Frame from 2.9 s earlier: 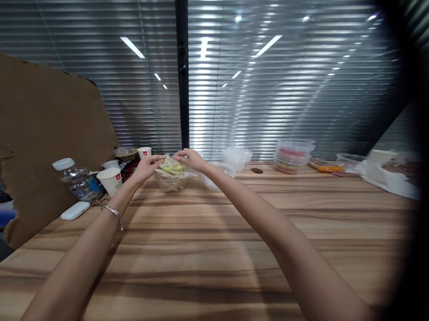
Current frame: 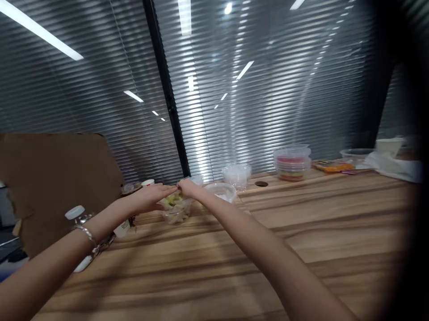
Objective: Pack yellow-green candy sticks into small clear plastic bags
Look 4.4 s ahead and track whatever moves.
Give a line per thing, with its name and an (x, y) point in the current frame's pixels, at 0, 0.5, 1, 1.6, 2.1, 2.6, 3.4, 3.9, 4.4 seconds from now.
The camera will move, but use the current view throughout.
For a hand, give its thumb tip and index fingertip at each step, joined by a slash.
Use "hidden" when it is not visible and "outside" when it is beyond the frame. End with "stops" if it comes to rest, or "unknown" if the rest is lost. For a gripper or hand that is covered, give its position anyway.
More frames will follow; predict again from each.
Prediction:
small clear plastic zip bag: hidden (176, 190) (173, 191) (171, 191) (178, 190) (184, 183) (235, 224) (231, 223) (230, 224)
left hand: (166, 208)/(181, 190) (168, 195)/(171, 193) unknown

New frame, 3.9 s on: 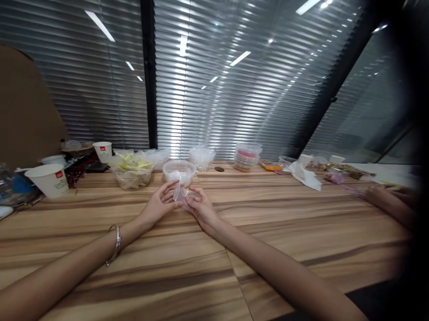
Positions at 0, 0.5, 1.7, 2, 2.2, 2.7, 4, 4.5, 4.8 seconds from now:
left hand: (183, 202)/(180, 180) (182, 201)/(178, 182) (177, 192)/(172, 179) (177, 194)/(172, 180) (179, 197)/(176, 181) (180, 198)/(176, 179) (183, 207)/(186, 188) (182, 210)/(187, 193) (182, 210)/(187, 193)
right hand: (189, 197)/(193, 187) (189, 196)/(192, 189) (192, 193)/(194, 187) (183, 202)/(186, 186) (183, 201)/(186, 188) (185, 201)/(185, 187) (197, 200)/(185, 198) (254, 204)/(252, 201) (251, 206)/(249, 205)

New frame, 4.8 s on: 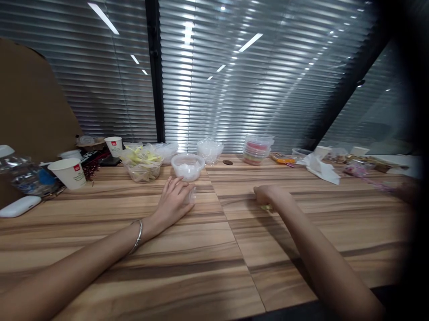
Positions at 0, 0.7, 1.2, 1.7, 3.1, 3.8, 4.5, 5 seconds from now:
small clear plastic zip bag: (191, 195) (189, 193) (190, 193) (192, 191) (191, 196) (198, 203) (194, 201) (192, 197)
yellow-green candy stick: (267, 208) (196, 198) (197, 192) (200, 192) (189, 200) (196, 199) (191, 200) (190, 198)
left hand: (192, 204)/(196, 187) (190, 199)/(193, 185) (191, 199)/(192, 180) (193, 199)/(194, 182) (197, 203)/(193, 180) (199, 214)/(202, 191) (200, 214)/(199, 188) (199, 210)/(193, 180)
right hand: (262, 201)/(259, 200) (204, 203)/(191, 193) (208, 188)/(209, 186) (212, 185)/(213, 186) (202, 197)/(196, 194) (203, 195)/(201, 186) (204, 198)/(196, 187) (206, 196)/(200, 189)

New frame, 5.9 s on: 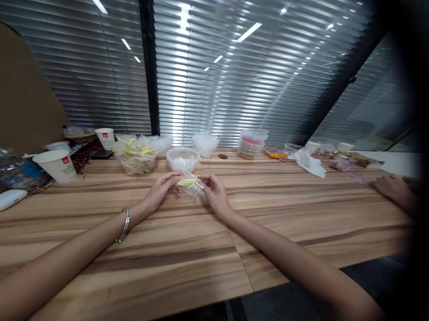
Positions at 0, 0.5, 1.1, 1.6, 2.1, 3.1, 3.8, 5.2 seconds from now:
small clear plastic zip bag: (190, 185) (189, 186) (190, 186) (188, 190) (188, 190) (188, 192) (188, 194) (185, 200)
yellow-green candy stick: (187, 183) (186, 182) (187, 184) (184, 189) (184, 190) (184, 190) (184, 192) (178, 202)
left hand: (178, 179)/(183, 174) (179, 180)/(182, 174) (181, 181)/(184, 179) (183, 183)/(186, 183) (185, 188)/(185, 186) (185, 187)/(186, 186) (186, 189)/(187, 188) (188, 192)/(189, 191)
right hand: (202, 184)/(198, 179) (200, 183)/(198, 182) (200, 182)/(201, 181) (197, 185)/(195, 181) (198, 186)/(193, 180) (197, 190)/(191, 183) (194, 189)/(194, 188) (191, 191)/(189, 189)

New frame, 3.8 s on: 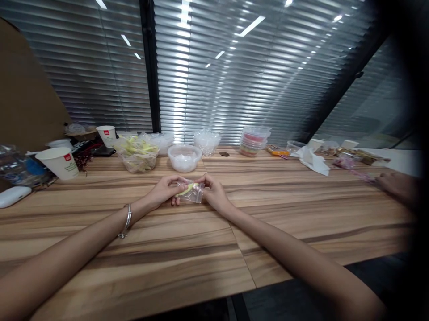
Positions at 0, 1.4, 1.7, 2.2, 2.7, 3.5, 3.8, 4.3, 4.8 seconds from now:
yellow-green candy stick: (186, 190) (181, 199) (181, 198) (182, 197) (181, 198) (183, 195) (183, 195) (182, 194) (183, 198)

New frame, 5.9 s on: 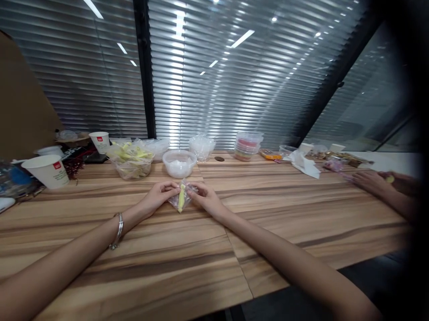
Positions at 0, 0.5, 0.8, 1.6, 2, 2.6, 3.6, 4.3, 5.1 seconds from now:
small clear plastic zip bag: (181, 197) (183, 198) (184, 197) (186, 200) (188, 194) (189, 187) stops
yellow-green candy stick: (182, 198) (184, 198) (184, 199) (187, 203) (187, 193) (191, 186) stops
left hand: (181, 190)/(182, 192) (181, 191)/(184, 192) (182, 191)/(185, 191) (183, 192)/(186, 181) (182, 191)/(180, 183) (178, 187)/(183, 184) (184, 196)/(190, 190) (183, 195)/(188, 191) (183, 195)/(185, 191)
right hand: (190, 193)/(185, 185) (190, 193)/(186, 185) (188, 199)/(185, 184) (189, 196)/(185, 188) (194, 189)/(194, 177) (197, 188)/(195, 179) (202, 183)/(199, 181) (199, 186)/(198, 183) (199, 185)/(197, 179)

